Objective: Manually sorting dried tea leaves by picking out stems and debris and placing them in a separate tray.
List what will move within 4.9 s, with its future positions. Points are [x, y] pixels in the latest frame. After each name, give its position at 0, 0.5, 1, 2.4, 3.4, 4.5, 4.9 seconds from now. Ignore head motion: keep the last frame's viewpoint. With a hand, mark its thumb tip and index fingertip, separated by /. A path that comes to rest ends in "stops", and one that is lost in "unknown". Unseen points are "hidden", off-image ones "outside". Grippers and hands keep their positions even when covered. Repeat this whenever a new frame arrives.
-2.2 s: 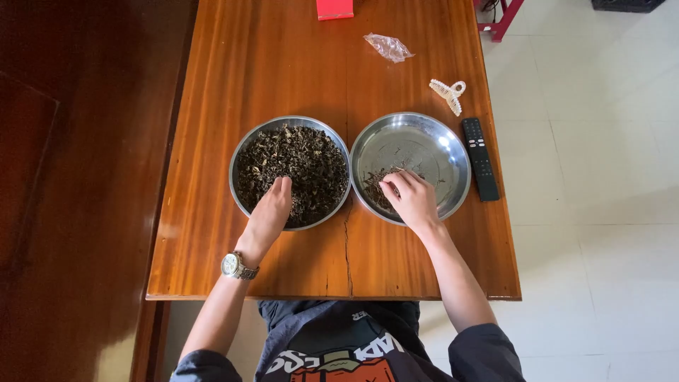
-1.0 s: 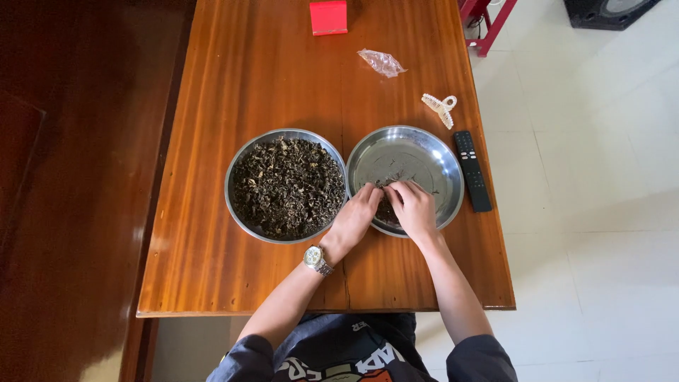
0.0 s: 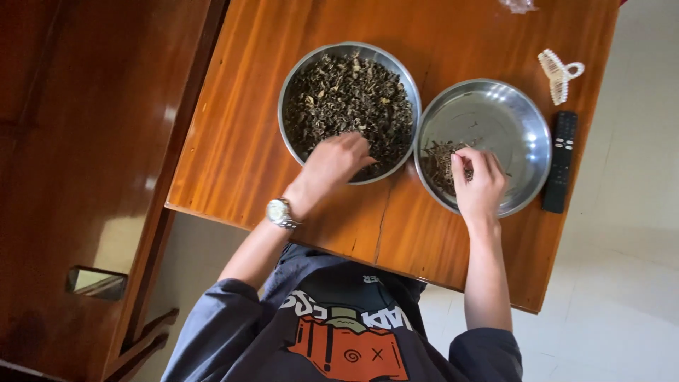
left hand: [370, 164]/[358, 157] [317, 104]/[308, 110] [316, 127]/[306, 116] [323, 120]/[324, 117] [338, 132]/[333, 131] [322, 130]/[326, 119] [325, 125]/[321, 124]
right hand: [455, 152]/[459, 155] [377, 130]/[377, 131] [347, 120]/[345, 116] [344, 123]/[344, 121] [337, 131]/[344, 137] [394, 140]/[395, 134] [349, 130]/[349, 125]

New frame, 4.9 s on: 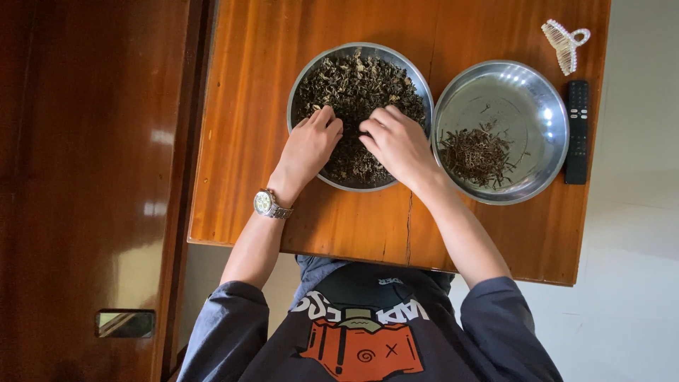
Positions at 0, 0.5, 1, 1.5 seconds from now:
left hand: [339, 134]/[334, 133] [337, 129]/[334, 126] [322, 127]/[337, 117] [319, 125]/[336, 117]
right hand: [365, 136]/[364, 131] [360, 135]/[358, 125] [341, 164]/[336, 144] [352, 143]/[350, 137]

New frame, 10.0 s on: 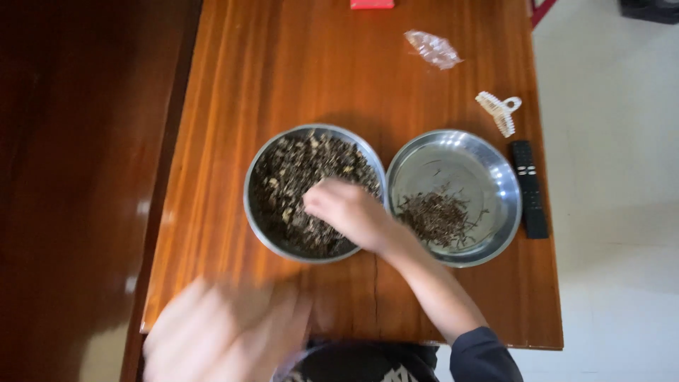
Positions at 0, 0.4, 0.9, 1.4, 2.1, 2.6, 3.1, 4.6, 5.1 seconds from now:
dried tea leaf sprig with stem: hidden [359, 185] [375, 202] [419, 214] [420, 209] hidden hidden hidden hidden
left hand: [290, 320]/[305, 303] [348, 192]/[353, 182] [363, 207]/[370, 210] [396, 218]/[406, 223] [410, 213]/[406, 215] [329, 191]/[312, 165] [319, 194]/[318, 181] [310, 195]/[306, 192] [319, 188]/[309, 193]
right hand: [307, 210]/[310, 213] [360, 184]/[364, 176] [374, 200]/[374, 196] [434, 224]/[426, 216] [422, 207]/[421, 208] [442, 202]/[438, 199] [431, 207]/[430, 206] [424, 211]/[426, 213] [427, 211]/[427, 213]

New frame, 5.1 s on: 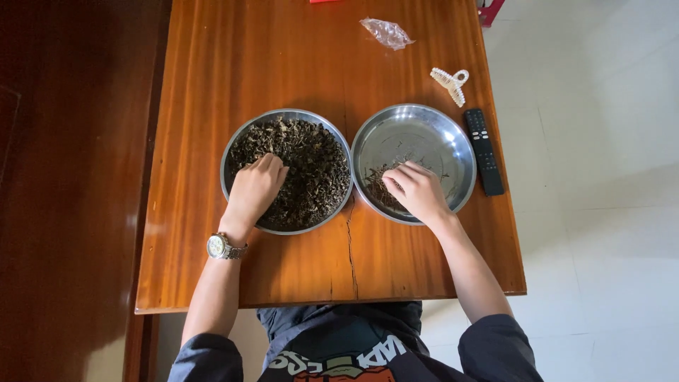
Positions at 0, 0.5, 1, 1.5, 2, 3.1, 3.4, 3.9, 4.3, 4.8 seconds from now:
left hand: [286, 169]/[276, 174] [344, 214]/[339, 221] [317, 188]/[305, 187] [292, 180]/[285, 171] [287, 179]/[309, 164] [297, 177]/[288, 172] [297, 177]/[294, 176] [298, 178]/[301, 177] [309, 179]/[303, 181] [314, 188]/[312, 185]
right hand: [386, 177]/[387, 180] [349, 222]/[357, 219] [381, 184]/[396, 195] [382, 174]/[399, 185] [474, 158]/[476, 147] [475, 162]/[481, 150] [475, 162]/[480, 151] [480, 161]/[485, 148] [483, 158]/[489, 146] [315, 186]/[319, 180]

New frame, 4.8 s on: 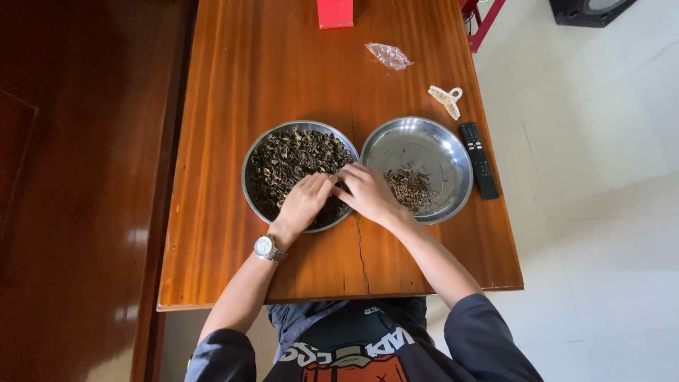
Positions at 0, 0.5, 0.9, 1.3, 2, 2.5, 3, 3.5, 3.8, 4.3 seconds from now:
left hand: [332, 188]/[330, 186] [335, 189]/[332, 186] [310, 171]/[298, 178] [312, 176]/[296, 160] [304, 174]/[292, 173] [309, 176]/[303, 166] [308, 171]/[305, 168] [301, 171]/[296, 157] [298, 173]/[296, 171] [303, 171]/[299, 167]
right hand: [332, 187]/[336, 182] [335, 191]/[342, 193] [379, 178]/[381, 176] [392, 166]/[395, 168] [313, 158]/[312, 160] [311, 167]/[315, 169] [316, 166]/[315, 167] [329, 169]/[330, 173] [379, 168]/[378, 170] [398, 170]/[403, 173]

